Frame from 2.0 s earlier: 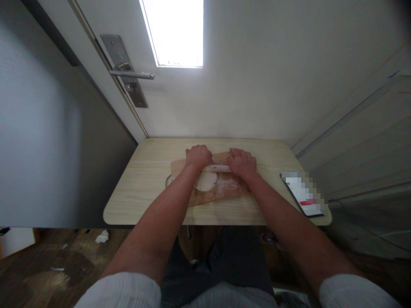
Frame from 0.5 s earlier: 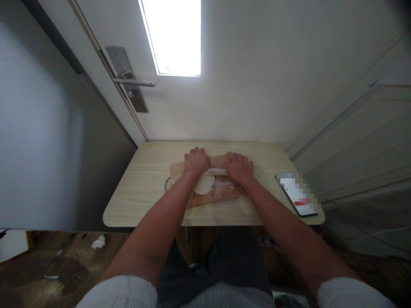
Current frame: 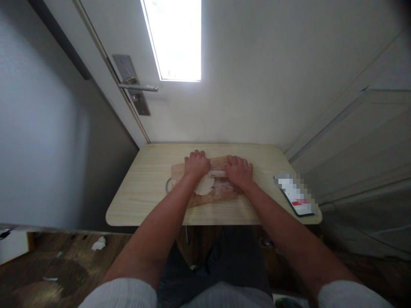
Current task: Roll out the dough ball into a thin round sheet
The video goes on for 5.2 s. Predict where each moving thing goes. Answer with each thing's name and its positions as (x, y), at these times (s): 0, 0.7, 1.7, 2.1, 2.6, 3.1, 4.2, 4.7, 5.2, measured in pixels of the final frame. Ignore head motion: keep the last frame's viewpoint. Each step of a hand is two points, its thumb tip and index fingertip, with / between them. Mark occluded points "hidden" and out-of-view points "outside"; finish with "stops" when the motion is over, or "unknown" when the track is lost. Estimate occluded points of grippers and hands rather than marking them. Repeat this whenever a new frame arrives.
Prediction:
wooden rolling pin: (218, 174) (218, 177) (221, 183) (223, 187) (222, 185) (234, 176) (231, 179) (225, 178) (221, 179)
flattened white dough: (204, 185) (204, 186) (209, 180) (211, 177) (204, 186) (212, 181) (214, 184) stops
left hand: (207, 160)/(204, 157) (208, 164)/(205, 161) (212, 174)/(207, 168) (213, 181)/(207, 168) (204, 188)/(191, 177) (209, 193)/(207, 173) (203, 191)/(202, 176) (209, 162)/(209, 160) (213, 167)/(212, 162)
right hand: (228, 165)/(229, 157) (229, 169)/(229, 165) (231, 180)/(231, 174) (232, 189)/(233, 179) (237, 193)/(238, 185) (242, 186)/(244, 181) (241, 191)/(242, 185) (234, 186)/(236, 183) (233, 177)/(233, 172)

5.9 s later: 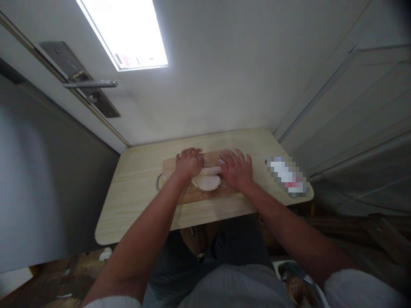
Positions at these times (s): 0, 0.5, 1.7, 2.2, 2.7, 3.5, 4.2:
wooden rolling pin: (211, 170) (211, 167) (218, 180) (218, 181) (213, 170) (219, 179) (224, 164)
left hand: (202, 157)/(201, 151) (201, 153)/(200, 147) (206, 173)/(203, 165) (206, 174)/(203, 165) (203, 159)/(201, 152) (210, 175)/(206, 165) (201, 183)/(193, 177)
right hand: (222, 162)/(220, 156) (222, 157)/(221, 152) (227, 183)/(230, 168) (226, 182)/(229, 168) (220, 162)/(221, 157) (226, 179)/(228, 166) (227, 170)/(235, 170)

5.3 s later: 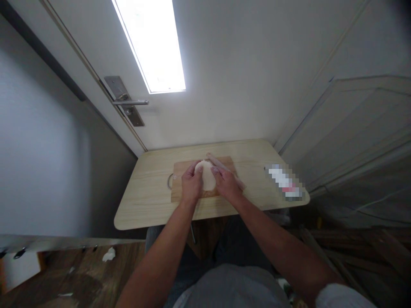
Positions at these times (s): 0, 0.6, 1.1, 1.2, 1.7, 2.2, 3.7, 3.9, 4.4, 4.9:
flattened white dough: (206, 175) (205, 174) (207, 178) (207, 176) (207, 182) (203, 185) (201, 188) (201, 190) (202, 181) (201, 174)
left hand: (202, 167)/(202, 162) (199, 169)/(201, 165) (203, 170)/(202, 167) (203, 170)/(202, 166) (207, 175)/(206, 171) (201, 176)/(201, 174) (196, 172)/(196, 176) (197, 174)/(198, 176) (192, 169)/(195, 174) (191, 166)/(194, 175)
right hand: (212, 168)/(206, 170) (213, 167)/(207, 172) (210, 170)/(207, 173) (211, 168)/(208, 171) (209, 169)/(207, 175) (206, 175)/(200, 177) (204, 184)/(200, 191) (205, 186)/(207, 196) (207, 172)/(204, 180) (202, 172)/(202, 173)

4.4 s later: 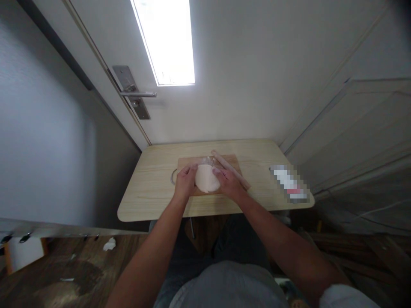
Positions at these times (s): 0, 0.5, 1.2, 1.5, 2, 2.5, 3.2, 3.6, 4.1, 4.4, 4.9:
wooden rolling pin: (230, 169) (230, 169) (235, 165) (234, 164) (225, 164) (220, 165) (220, 164) (222, 173) (216, 164) (216, 165) (217, 170)
flattened white dough: (207, 178) (206, 171) (214, 171) (215, 173) (213, 171) (214, 174) (215, 175) (217, 171) (214, 174) stops
left hand: (198, 165)/(200, 170) (197, 162)/(199, 171) (221, 182)/(223, 184) (214, 181)/(211, 172) (208, 172)/(202, 165) (214, 158)/(212, 155) (213, 156)/(211, 152) (214, 172)/(210, 164) (208, 161)/(206, 155) (207, 161)/(205, 154) (210, 173)/(207, 162)
right hand: (213, 169)/(209, 177) (207, 169)/(207, 170) (238, 171)/(241, 170) (240, 173)/(241, 170) (234, 175)/(234, 172) (227, 168)/(228, 162) (228, 164)/(228, 158) (231, 178)/(233, 167) (223, 159)/(224, 155) (223, 160)/(224, 154) (226, 169)/(225, 161)

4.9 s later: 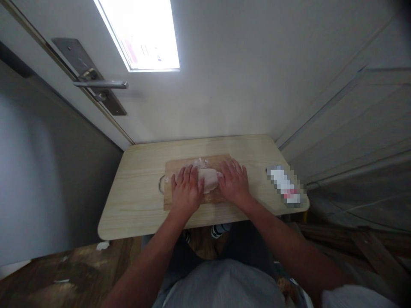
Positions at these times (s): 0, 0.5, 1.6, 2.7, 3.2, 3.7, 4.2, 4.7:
wooden rolling pin: (210, 180) (205, 174) (208, 176) (208, 173) (210, 177) (225, 176) stops
left hand: (203, 181)/(199, 168) (197, 170)/(193, 161) (198, 175)/(195, 165) (195, 164)/(193, 159) (200, 171)/(196, 164) (212, 169)/(210, 164) (216, 161)/(212, 155) (217, 160)/(213, 154)
right hand: (220, 175)/(220, 165) (214, 164)/(213, 154) (216, 170)/(216, 162) (218, 170)/(222, 162) (220, 178)/(223, 167) (235, 181)/(234, 174) (235, 179)/(234, 174) (234, 173)/(236, 166)

